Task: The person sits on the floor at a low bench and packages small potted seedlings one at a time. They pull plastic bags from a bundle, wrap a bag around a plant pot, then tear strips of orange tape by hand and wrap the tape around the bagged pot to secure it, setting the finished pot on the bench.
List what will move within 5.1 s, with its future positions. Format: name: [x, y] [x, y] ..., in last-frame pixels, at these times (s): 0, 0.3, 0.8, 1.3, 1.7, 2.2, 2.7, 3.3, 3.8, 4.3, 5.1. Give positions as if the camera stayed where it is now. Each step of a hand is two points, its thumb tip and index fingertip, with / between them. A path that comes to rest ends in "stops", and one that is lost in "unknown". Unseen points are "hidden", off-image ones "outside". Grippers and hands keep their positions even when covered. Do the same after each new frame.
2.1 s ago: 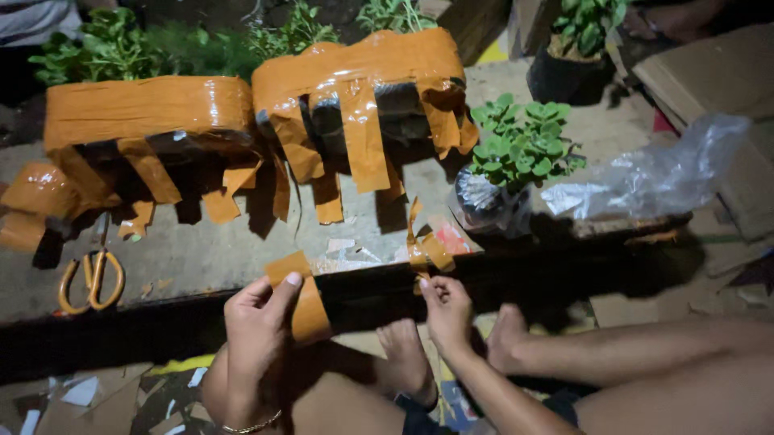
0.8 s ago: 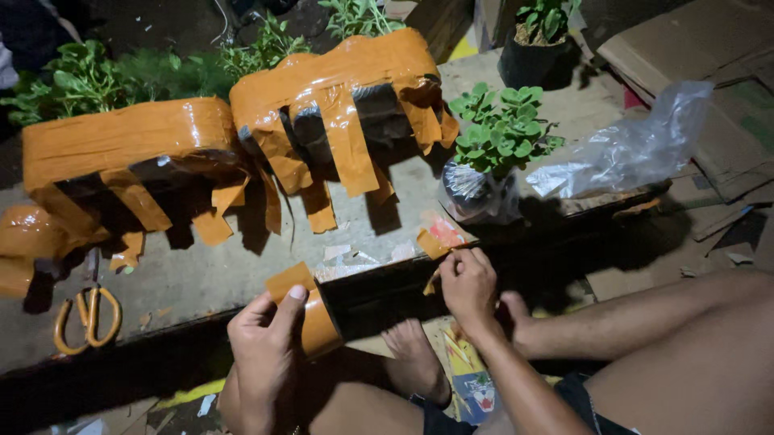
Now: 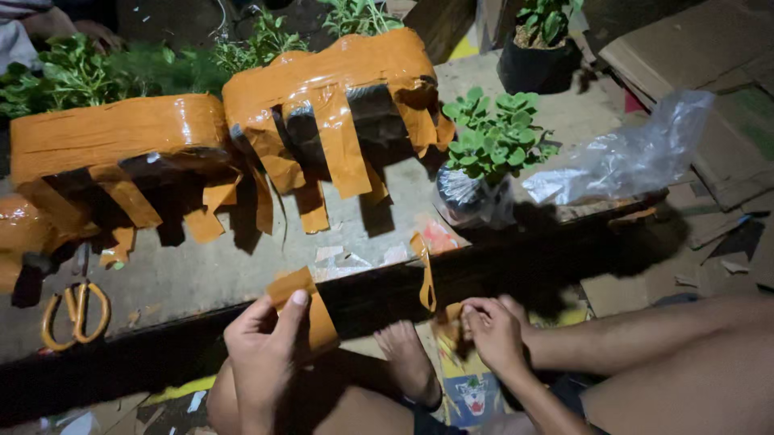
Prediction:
orange tape roll: [311, 318] [316, 314] [316, 311] [339, 307] [449, 295] [433, 292] [432, 285] [502, 290] [568, 256] [531, 227] [534, 235]
crumpled orange tape scrap: [450, 317] [457, 276] [465, 279] stops
left hand: [299, 295]/[304, 300] [305, 293]/[308, 291] [308, 290]/[309, 304] [333, 291]/[338, 293] [447, 279]/[439, 273] [426, 280]/[419, 280] [418, 277]/[418, 262] [471, 269]/[472, 266] [439, 215]/[438, 216] [420, 172]/[416, 169] [422, 164]/[421, 162]
right hand: [469, 309]/[467, 305] [476, 262]/[468, 260] [544, 258]/[537, 256] [456, 296]/[451, 294] [508, 258]/[513, 256] [498, 270]/[493, 280] [517, 271]/[514, 282] [531, 308]/[524, 275] [551, 248]/[550, 244] [517, 213]/[528, 218] [522, 227]/[530, 221]

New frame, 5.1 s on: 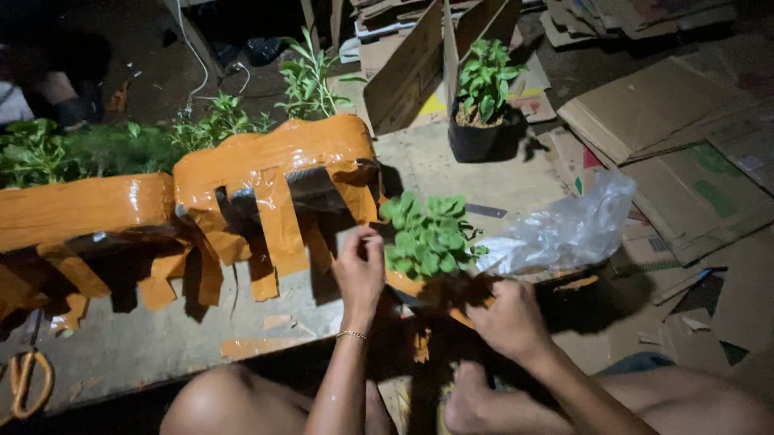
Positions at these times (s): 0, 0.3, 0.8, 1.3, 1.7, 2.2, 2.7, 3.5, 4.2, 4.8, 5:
orange tape roll: [474, 307] [456, 321] [443, 345] [457, 343] [458, 339] [458, 340] [465, 342] [461, 337] [402, 362] [429, 395] [443, 341]
round-leaved seedling in bagged pot: [432, 251] [417, 254] [414, 249] [418, 243] [418, 243] [418, 243] [418, 243] [426, 244] [397, 249] stops
thin metal cutter blade: [485, 210] [485, 210] [485, 210] [485, 210] [483, 207] [504, 206] [490, 208] [467, 210] stops
left hand: [371, 233]/[371, 229] [417, 295]/[419, 272] [399, 267]/[402, 256] [442, 321]/[427, 311] [442, 322]/[436, 303] [453, 327]/[439, 303] [459, 325]/[445, 305] [459, 326]/[441, 307] [407, 369]/[378, 337] [394, 346]/[403, 346] [394, 322]/[400, 326]
right hand: [462, 299]/[471, 291] [453, 307]/[464, 313] [428, 331]/[436, 344] [473, 301]/[475, 295] [492, 219]/[500, 199] [537, 227]/[533, 204] [482, 305]/[456, 288] [427, 302]/[430, 289] [431, 357]/[449, 298] outside/[459, 379] [460, 345]/[447, 340]

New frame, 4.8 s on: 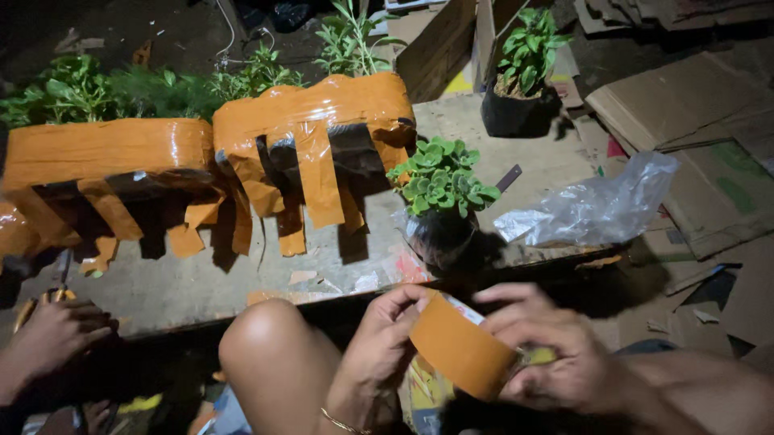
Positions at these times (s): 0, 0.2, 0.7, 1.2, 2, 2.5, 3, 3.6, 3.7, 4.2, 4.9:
orange tape roll: [463, 347] [474, 302] [492, 239] [516, 252] [464, 278] [461, 287] [482, 286] [489, 287] [487, 289] [483, 291] [440, 318]
thin metal cutter blade: [508, 179] [508, 179] [508, 179] [508, 179] [508, 179] [508, 179] [494, 180] [496, 231] [478, 248] [508, 189] [511, 178]
left hand: [426, 303]/[435, 303] [423, 284]/[428, 289] [375, 207]/[370, 214] [401, 210]/[393, 212] [457, 235]/[453, 199] [457, 268]/[428, 261] [477, 267]/[464, 252] [494, 282]/[454, 255] [496, 283]/[454, 259] [491, 285]/[466, 256] [451, 321]/[419, 296]
right hand: [519, 385]/[499, 329] [497, 301]/[480, 299] [469, 226]/[487, 224] [498, 242]/[511, 246] [458, 294]/[462, 272] [467, 289]/[467, 290] [513, 192]/[509, 176] [540, 238]/[516, 218] [513, 244]/[483, 231] [505, 172]/[492, 150] [417, 250]/[433, 227]

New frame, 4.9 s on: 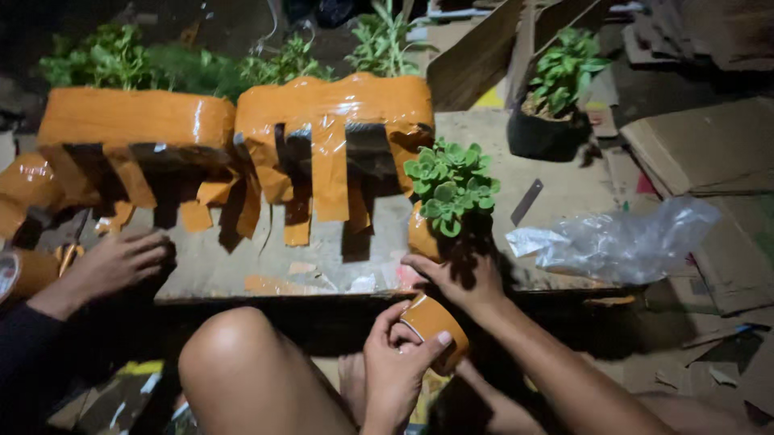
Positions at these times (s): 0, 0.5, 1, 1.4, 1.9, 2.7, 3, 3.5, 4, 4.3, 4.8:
orange tape roll: [434, 334] [473, 338] [514, 311] [507, 226] [498, 202] [478, 304] [469, 315] [467, 326] [479, 334] stops
round-leaved seedling in bagged pot: [447, 211] [440, 206] [440, 206] [440, 206] [440, 206] [451, 221] [454, 227] [459, 224] stops
thin metal cutter blade: [527, 202] [527, 202] [527, 202] [527, 202] [527, 202] [527, 202] [527, 202] [527, 202] [520, 209] [526, 201] [537, 171]
left hand: [444, 339]/[416, 308] [442, 327]/[439, 311] [459, 297]/[463, 304] [413, 225]/[407, 238] [406, 211]/[398, 219] [431, 237]/[433, 226] [449, 262]/[458, 240] [465, 306]/[427, 284] [478, 316]/[463, 289] stops
right hand: [421, 260]/[441, 240] [481, 379]/[491, 327] [589, 293]/[540, 290] [503, 217]/[501, 213] [503, 210]/[490, 200] [473, 303]/[471, 281] [465, 334]/[471, 310] [477, 338]/[463, 335] [541, 197]/[520, 187] [542, 200]/[531, 188] [568, 171]/[560, 161]

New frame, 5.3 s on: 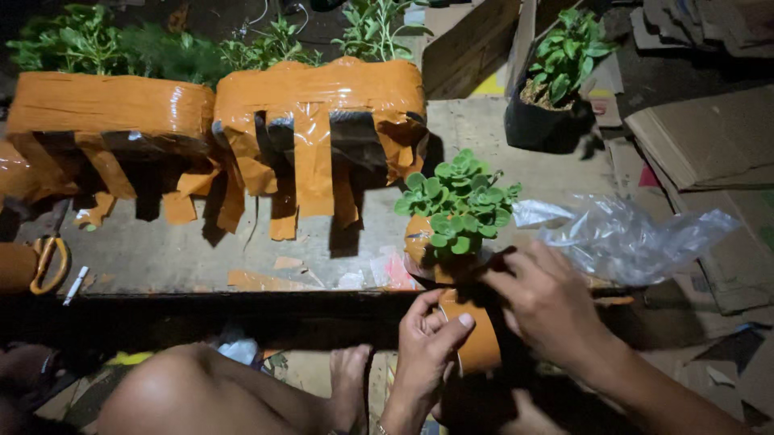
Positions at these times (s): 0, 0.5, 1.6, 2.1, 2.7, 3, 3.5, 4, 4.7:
orange tape roll: [473, 335] [446, 369] [332, 338] [356, 336] [463, 309] [476, 359] [485, 371] [480, 288] [481, 283]
round-leaved seedling in bagged pot: [451, 221] [451, 221] [493, 227] [467, 227] [489, 222] [489, 222] [489, 222] [489, 222] [478, 197]
thin metal cutter blade: [474, 278] [524, 180] hidden [513, 186] stops
left hand: [468, 322]/[457, 297] [443, 359]/[430, 319] [323, 333]/[308, 291] [352, 327]/[335, 285] [464, 343]/[426, 298] [473, 351]/[470, 323] [469, 317]/[465, 311] [471, 210]/[469, 194] [488, 199]/[502, 201]
right hand: [505, 298]/[487, 270] [530, 176]/[525, 164] [494, 240]/[492, 227] [479, 229]/[472, 237] [482, 364]/[484, 342] [478, 405]/[491, 385] outside/[485, 388] [480, 269]/[473, 259] [481, 259]/[470, 259]

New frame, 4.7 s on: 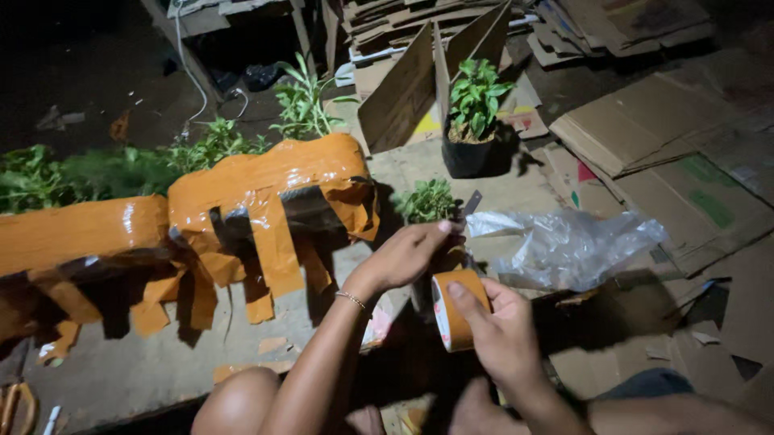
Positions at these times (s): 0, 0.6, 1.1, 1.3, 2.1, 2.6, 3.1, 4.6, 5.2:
orange tape roll: [461, 309] [457, 310] [473, 396] [467, 394] [470, 431] outside [486, 431] outside outside
round-leaved seedling in bagged pot: [435, 232] [441, 247] [445, 256] [441, 255] stops
thin metal cutter blade: [469, 205] [469, 205] [469, 205] [469, 205] [469, 205] [469, 205] [466, 219] [474, 386] [507, 352]
left hand: [446, 230]/[460, 228] [460, 315]/[437, 230] [454, 310]/[436, 244] [454, 308]/[443, 244] [427, 336]/[417, 248] [479, 421]/[476, 394] [498, 431]/[486, 396] [487, 421]/[484, 390] [482, 426]/[481, 395]
right hand: [454, 287]/[446, 290] [476, 285]/[451, 296] [479, 388]/[473, 388] [472, 389]/[465, 391] outside/[481, 412] [517, 393]/[511, 377] [484, 212]/[472, 205] [520, 424]/[492, 373] [540, 368]/[528, 345]

